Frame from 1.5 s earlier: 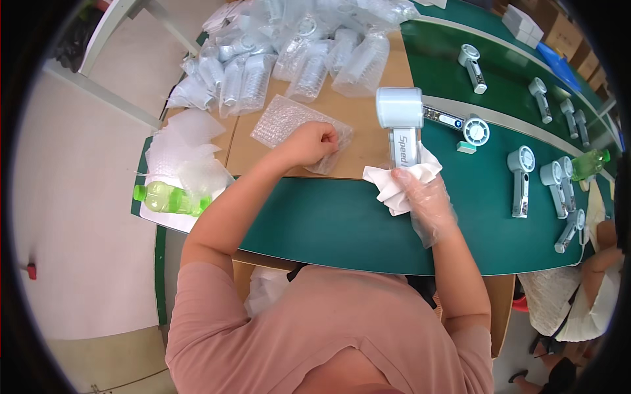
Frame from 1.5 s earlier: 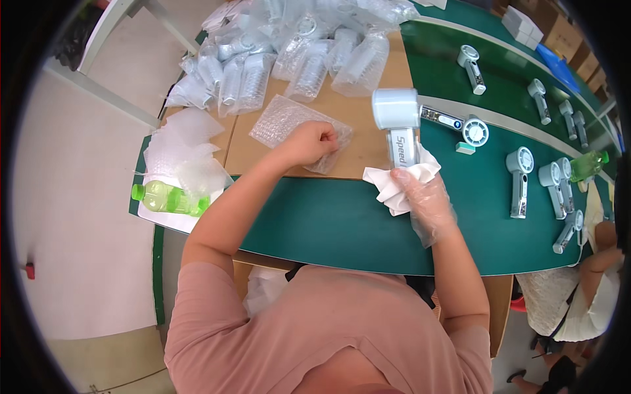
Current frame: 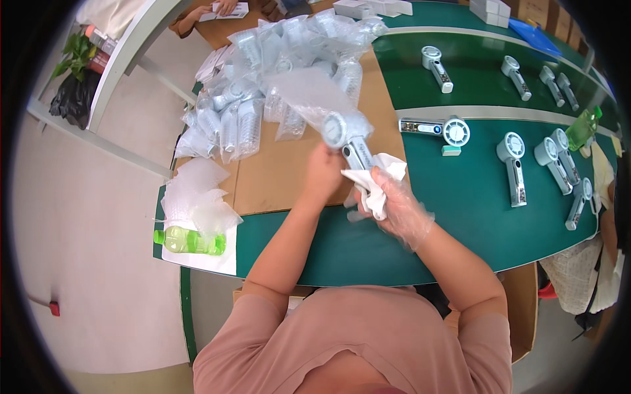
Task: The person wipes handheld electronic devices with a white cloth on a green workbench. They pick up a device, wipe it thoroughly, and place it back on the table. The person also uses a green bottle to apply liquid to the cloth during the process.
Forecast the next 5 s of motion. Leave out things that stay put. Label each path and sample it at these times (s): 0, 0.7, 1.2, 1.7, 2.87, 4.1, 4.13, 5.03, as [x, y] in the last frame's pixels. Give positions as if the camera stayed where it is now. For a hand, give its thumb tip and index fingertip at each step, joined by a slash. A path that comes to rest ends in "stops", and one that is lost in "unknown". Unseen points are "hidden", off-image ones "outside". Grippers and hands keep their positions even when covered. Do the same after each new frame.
pale blue handheld fan: [351, 143] [354, 163] [318, 190] [212, 78] hidden hidden hidden [224, 105]
pale blue handheld fan: [436, 67] [436, 67] [436, 67] [436, 67] [422, 45] [444, 132] [442, 131] [364, 136]
white cloth: [375, 185] [377, 193] [353, 216] [493, 154] [502, 159] [414, 168] [410, 167] [396, 187]
clear bubble wrap bag: [314, 98] [312, 136] [318, 209] [210, 76] hidden hidden hidden hidden
left hand: [344, 155]/[346, 148] [352, 158]/[353, 155] [305, 170]/[309, 174] [211, 83]/[211, 80] [384, 68]/[383, 54] [384, 168]/[389, 155] [384, 169]/[387, 153] [277, 190]/[278, 183]
right hand: [376, 168]/[360, 170] [371, 188]/[367, 184] [349, 230]/[344, 211] [520, 141]/[481, 122] [525, 148]/[502, 124] [416, 147]/[400, 148] [413, 146]/[399, 147] [386, 179]/[394, 159]

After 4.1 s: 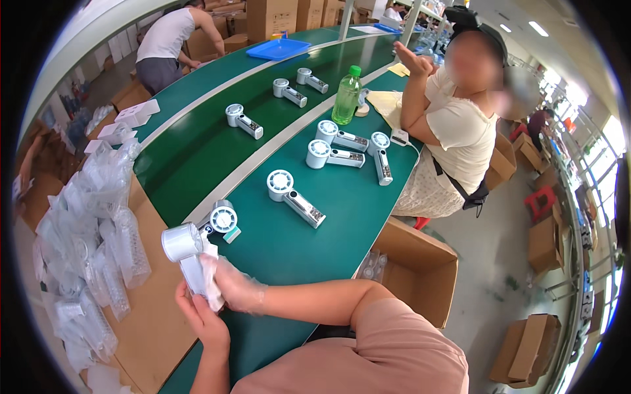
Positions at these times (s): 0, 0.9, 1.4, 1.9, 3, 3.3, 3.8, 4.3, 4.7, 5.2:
pale blue handheld fan: [190, 258] [161, 289] [160, 278] [160, 281] [173, 324] [167, 307] [155, 320] [168, 301] [161, 327] [170, 366]
white cloth: [211, 278] [215, 301] [214, 296] [208, 294] [209, 329] [206, 322] [205, 328] [206, 323] [219, 318] [237, 355]
clear bubble wrap bag: hidden hidden hidden [129, 309] [121, 301] [135, 297] [105, 273] [136, 261] [162, 292] [194, 344]
left hand: [195, 296]/[188, 280] [153, 365]/[148, 359] [98, 368]/[98, 368] [166, 317]/[163, 317] [165, 303]/[163, 304] [170, 315]/[165, 313] [154, 300]/[150, 291] [165, 297]/[159, 293] [160, 306]/[161, 305] [165, 327]/[168, 335]
right hand: [198, 263]/[192, 268] [202, 304]/[197, 279] [201, 296]/[198, 272] [195, 291]/[190, 257] [194, 322]/[201, 325] [192, 312]/[193, 309] [189, 315]/[188, 320] [193, 312]/[198, 314] [201, 320]/[196, 315] [235, 346]/[219, 336]

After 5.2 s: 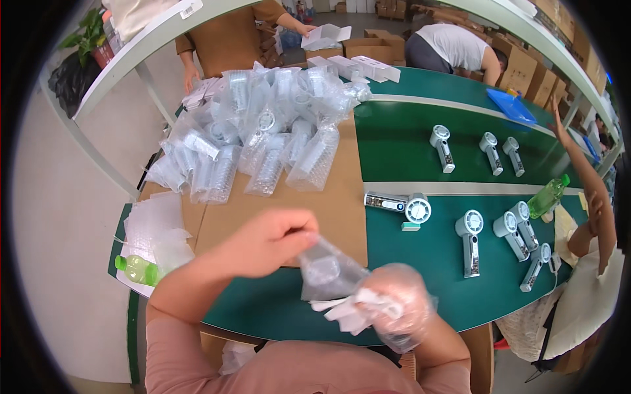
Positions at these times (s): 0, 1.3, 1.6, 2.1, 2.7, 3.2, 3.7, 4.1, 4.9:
pale blue handheld fan: [443, 147] [438, 138] [456, 185] [387, 232] [402, 190] [413, 182] [358, 197] [365, 190] [323, 222]
white cloth: [353, 308] [469, 244] [498, 244] [384, 229] [383, 203] [391, 206] [363, 227] [365, 218] [346, 233]
left hand: [318, 238]/[311, 245] [418, 141]/[419, 141] [397, 191]/[404, 165] [352, 248]/[357, 223] [367, 231]/[364, 210] [377, 250]/[389, 233] [186, 243]/[184, 225] [177, 208]/[175, 208] [145, 159]/[142, 157]
right hand: [358, 302]/[359, 284] [494, 246]/[478, 223] [518, 252]/[511, 224] [395, 212]/[394, 198] [392, 203]/[380, 194] [376, 216]/[377, 208] [352, 237]/[360, 214] [354, 230]/[363, 206] [333, 242]/[335, 226]

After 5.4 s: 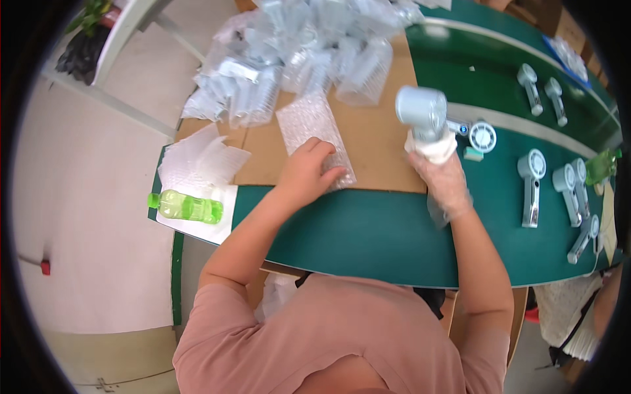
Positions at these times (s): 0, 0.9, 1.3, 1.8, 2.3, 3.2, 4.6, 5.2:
pale blue handheld fan: [424, 116] [362, 166] [373, 162] [384, 139] [363, 162] [354, 163] [349, 172] [358, 144]
white cloth: [432, 148] [394, 169] [392, 168] [415, 149] [392, 167] [375, 170] [378, 178] [392, 165]
clear bubble wrap bag: [313, 133] [325, 115] [331, 103] [314, 131] [307, 129] [313, 128] [304, 142] [326, 88]
left hand: [341, 173]/[334, 156] [351, 145]/[353, 146] [355, 138]/[352, 136] [343, 141]/[342, 147] [347, 138]/[346, 143] [340, 143]/[338, 144] [321, 163]/[320, 164] [377, 165]/[375, 159]
right hand: [412, 156]/[423, 137] [385, 179]/[383, 180] [383, 174]/[382, 180] [406, 154]/[402, 161] [383, 180]/[388, 175] [369, 183]/[371, 182] [370, 184]/[373, 192] [375, 171]/[371, 179]

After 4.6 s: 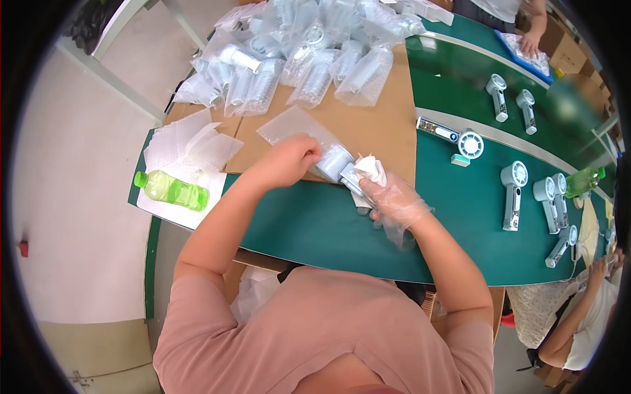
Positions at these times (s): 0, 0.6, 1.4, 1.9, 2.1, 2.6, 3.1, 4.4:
pale blue handheld fan: [341, 167] [353, 141] [399, 125] [393, 145] [402, 151] [390, 194] [388, 187] hidden
white cloth: [369, 175] [384, 163] [409, 147] [406, 156] [416, 178] [415, 150] [469, 188] [400, 153]
clear bubble wrap bag: [299, 135] [329, 85] [393, 93] [381, 137] [378, 146] [352, 147] [383, 186] hidden
left hand: [314, 157]/[313, 158] [370, 162]/[369, 156] [387, 120]/[387, 116] [382, 113]/[388, 123] [373, 117]/[378, 128] [389, 168]/[389, 173] [376, 156]/[376, 156] [375, 132]/[378, 136]
right hand: [361, 180]/[362, 189] [369, 167]/[362, 176] [399, 145]/[389, 150] [401, 166]/[403, 150] [389, 178]/[392, 164] [391, 164]/[392, 152] [429, 188]/[441, 158] [423, 158]/[412, 154]

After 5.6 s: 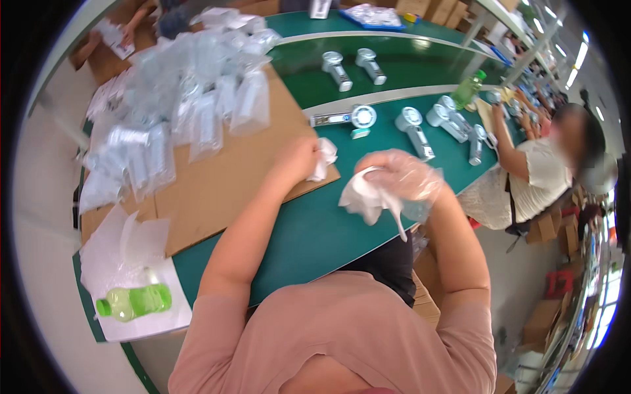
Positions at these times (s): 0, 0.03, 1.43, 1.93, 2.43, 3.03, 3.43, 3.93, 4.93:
pale blue handheld fan: [336, 70] [336, 70] [336, 70] [336, 70] [336, 70] [336, 70] [336, 70] [336, 70] [280, 147]
white cloth: [368, 197] [368, 200] [331, 161] [304, 175] [292, 206] [249, 202] [239, 197] [317, 186] [346, 156]
left hand: [322, 150]/[313, 149] [323, 149]/[314, 149] [303, 147]/[315, 136] [279, 168]/[297, 154] [212, 215]/[226, 189] [180, 219]/[193, 188] [206, 214]/[215, 181] [273, 167]/[268, 162] [299, 185]/[289, 160]
right hand: [370, 177]/[363, 177] [370, 176]/[362, 177] [352, 156]/[340, 156] [352, 155]/[336, 153] [339, 181]/[328, 174] [268, 153]/[252, 141] [279, 201]/[266, 180] [338, 185]/[315, 177] [371, 145]/[348, 140]

